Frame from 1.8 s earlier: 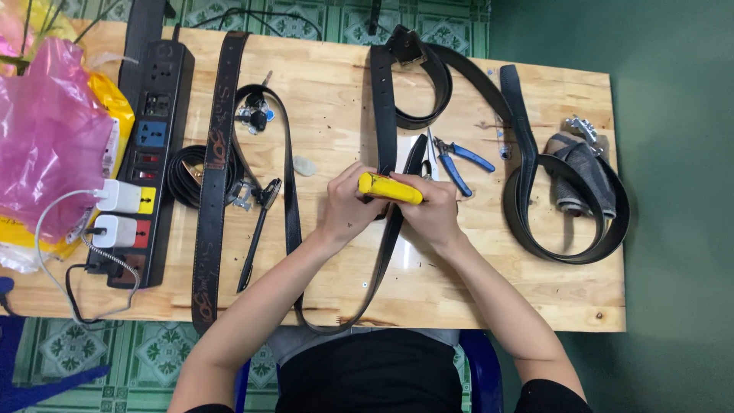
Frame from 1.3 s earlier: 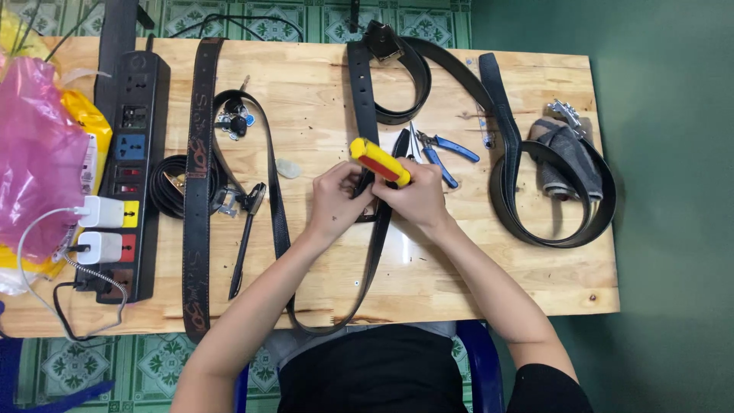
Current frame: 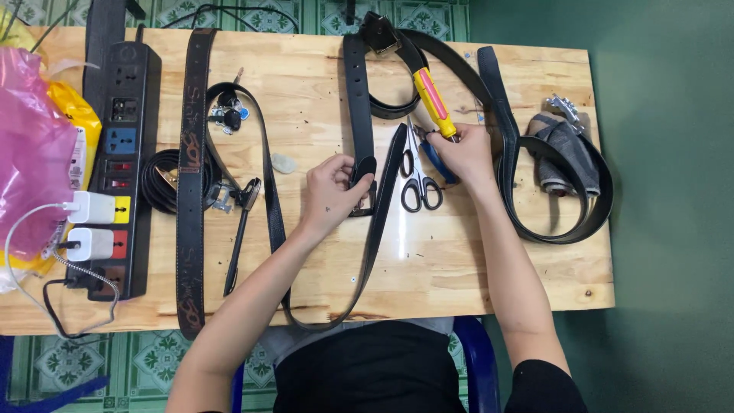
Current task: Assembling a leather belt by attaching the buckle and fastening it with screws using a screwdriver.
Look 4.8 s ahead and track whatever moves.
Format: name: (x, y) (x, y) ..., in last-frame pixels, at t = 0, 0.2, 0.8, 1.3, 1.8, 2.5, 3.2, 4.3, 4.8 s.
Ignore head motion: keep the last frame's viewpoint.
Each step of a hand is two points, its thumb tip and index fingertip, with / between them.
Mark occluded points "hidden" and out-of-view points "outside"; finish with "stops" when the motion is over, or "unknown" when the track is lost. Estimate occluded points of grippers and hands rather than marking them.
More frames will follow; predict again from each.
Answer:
yellow and red screwdriver: (439, 112) (438, 110) (429, 116) (443, 108) (428, 114) (450, 170) (448, 189) stops
metal buckle with black leather tab: (364, 190) (363, 189) (363, 189) (363, 190) (362, 190) (361, 188) (361, 184) (367, 206) (351, 182)
black belt strap with punched holes: (359, 98) (359, 98) (359, 98) (359, 98) (359, 98) (359, 98) (359, 98) (378, 108) (371, 104)
left hand: (370, 176)/(359, 169) (369, 175)/(359, 169) (369, 176)/(360, 170) (368, 175)/(359, 171) (370, 178)/(361, 173) (367, 176)/(361, 171) (369, 177)/(363, 168) (379, 212)/(379, 200) (360, 172)/(355, 161)
right hand: (438, 139)/(438, 142) (437, 137)/(437, 140) (421, 143)/(431, 142) (435, 132)/(440, 133) (426, 137)/(434, 137) (445, 185)/(455, 176) (384, 176)/(383, 146) (396, 163)/(388, 150) (368, 185)/(367, 167)

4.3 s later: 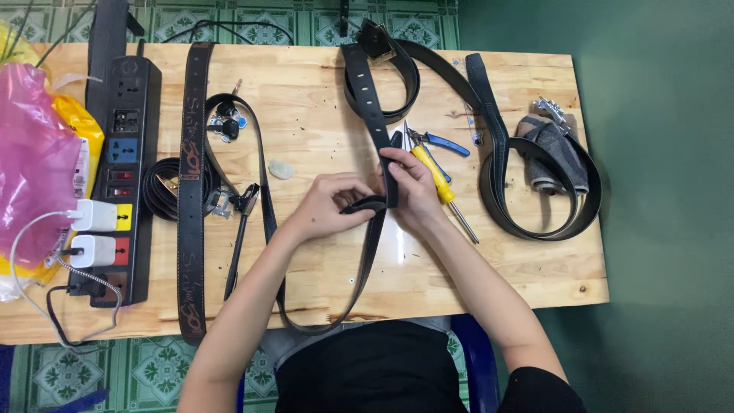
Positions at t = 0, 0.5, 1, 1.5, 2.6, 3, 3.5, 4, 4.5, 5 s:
metal buckle with black leather tab: (362, 205) (347, 184) (351, 183) (347, 183) (353, 202) (351, 205) (352, 203) (355, 196) (350, 192) (338, 210)
black belt strap with punched holes: (372, 112) (364, 109) (365, 107) (362, 110) (356, 119) (356, 120) (358, 120) (362, 120) (361, 118) (353, 127)
left hand: (375, 211)/(374, 199) (355, 173)/(351, 163) (343, 164)/(350, 161) (350, 168)/(353, 159) (345, 186)/(343, 186) (344, 190)/(344, 186) (341, 186)/(344, 185) (352, 183)/(357, 182) (345, 168)/(350, 174) (283, 133)/(297, 145)
right hand: (390, 165)/(382, 152) (363, 186)/(362, 168) (361, 185)/(365, 176) (358, 193)/(361, 183) (360, 203)/(365, 196) (358, 208)/(363, 200) (358, 204)/(363, 199) (361, 199)/(365, 191) (359, 198)/(364, 190) (350, 213)/(349, 206)

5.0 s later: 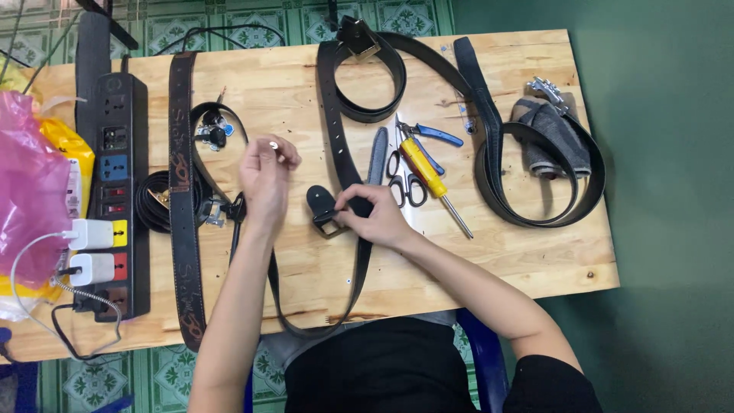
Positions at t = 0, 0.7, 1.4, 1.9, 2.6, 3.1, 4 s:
metal buckle with black leather tab: (325, 212) (329, 345) (312, 310) (317, 243) (281, 203) (221, 171) (179, 291)
black belt strap with punched holes: (334, 126) (296, 137) (282, 133) (304, 172) (317, 127) (299, 159) (227, 185)
left hand: (260, 139)/(277, 149) (418, 137)/(418, 129) (386, 154)/(395, 159) (309, 113)/(313, 109) (280, 202)/(278, 203) (221, 169)/(219, 167) (178, 296)/(176, 289)
right hand: (338, 214)/(335, 207) (336, 326)/(335, 337) (327, 297)/(323, 304) (332, 239)/(331, 235) (328, 211)/(318, 199) (327, 306)/(302, 307) outside

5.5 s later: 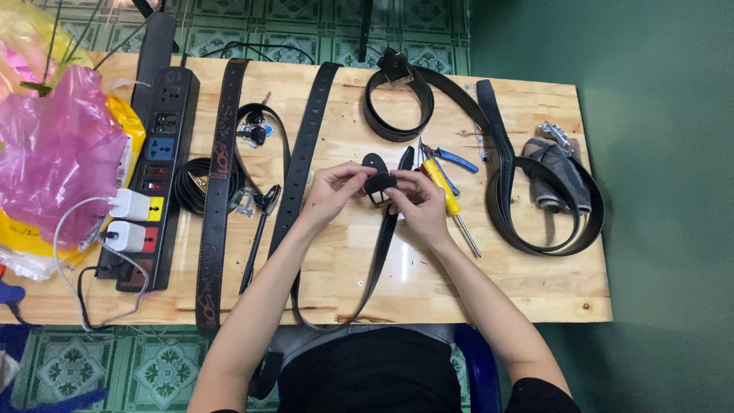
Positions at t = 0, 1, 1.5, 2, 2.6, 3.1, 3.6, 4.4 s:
left hand: (371, 179)/(375, 171) (377, 192)/(374, 171) (364, 176)/(373, 169) (372, 187)/(370, 164) (375, 187)/(366, 163) (377, 194)/(370, 168) (373, 191)/(357, 148) (374, 194)/(373, 172)
right hand: (386, 192)/(391, 169) (383, 197)/(387, 188) (387, 190)/(391, 185) stops

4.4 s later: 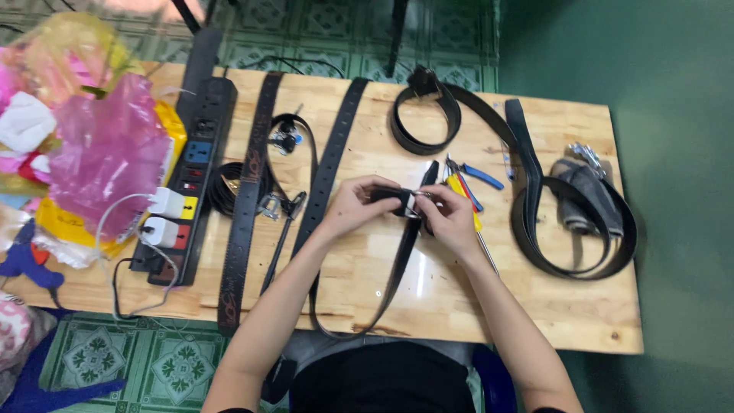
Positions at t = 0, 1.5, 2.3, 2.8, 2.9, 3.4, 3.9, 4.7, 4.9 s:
left hand: (398, 206)/(398, 184) (401, 201)/(400, 186) (403, 200)/(404, 186) (397, 194)/(396, 178) (392, 191)/(391, 175) (400, 202)/(401, 190) stops
right hand: (419, 198)/(416, 192) (412, 201)/(415, 194) (414, 198)/(417, 193) (407, 206)/(413, 191) (405, 208)/(411, 195) (404, 218)/(428, 218) (405, 223)/(433, 224) (403, 220)/(436, 220) (403, 218)/(434, 217)

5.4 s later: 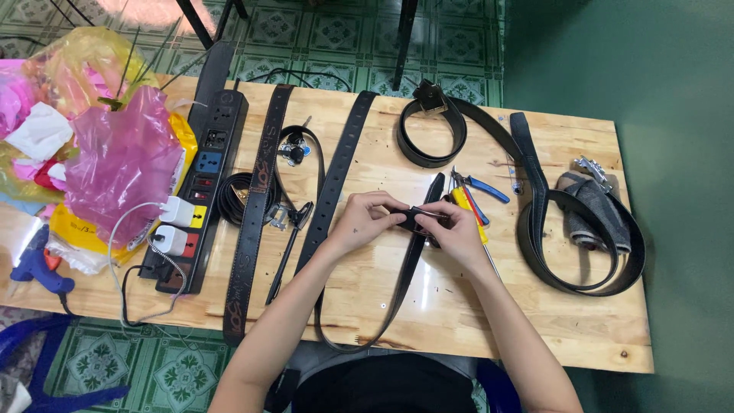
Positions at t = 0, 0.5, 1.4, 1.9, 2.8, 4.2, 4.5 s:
metal buckle with black leather tab: (416, 220) (417, 218) (415, 214) (429, 208) (415, 217) (408, 210) (405, 210)
left hand: (406, 217)/(410, 203) (410, 218)/(412, 200) (403, 210)/(397, 185) (397, 207)/(399, 190) (403, 214)/(408, 202) (391, 186)/(409, 201) (407, 211)/(408, 206)
right hand: (416, 218)/(417, 206) (418, 219)/(419, 206) (416, 217)/(423, 200) (432, 206)/(441, 192) (411, 224)/(419, 198) (428, 212)/(426, 197) (427, 216)/(422, 201)

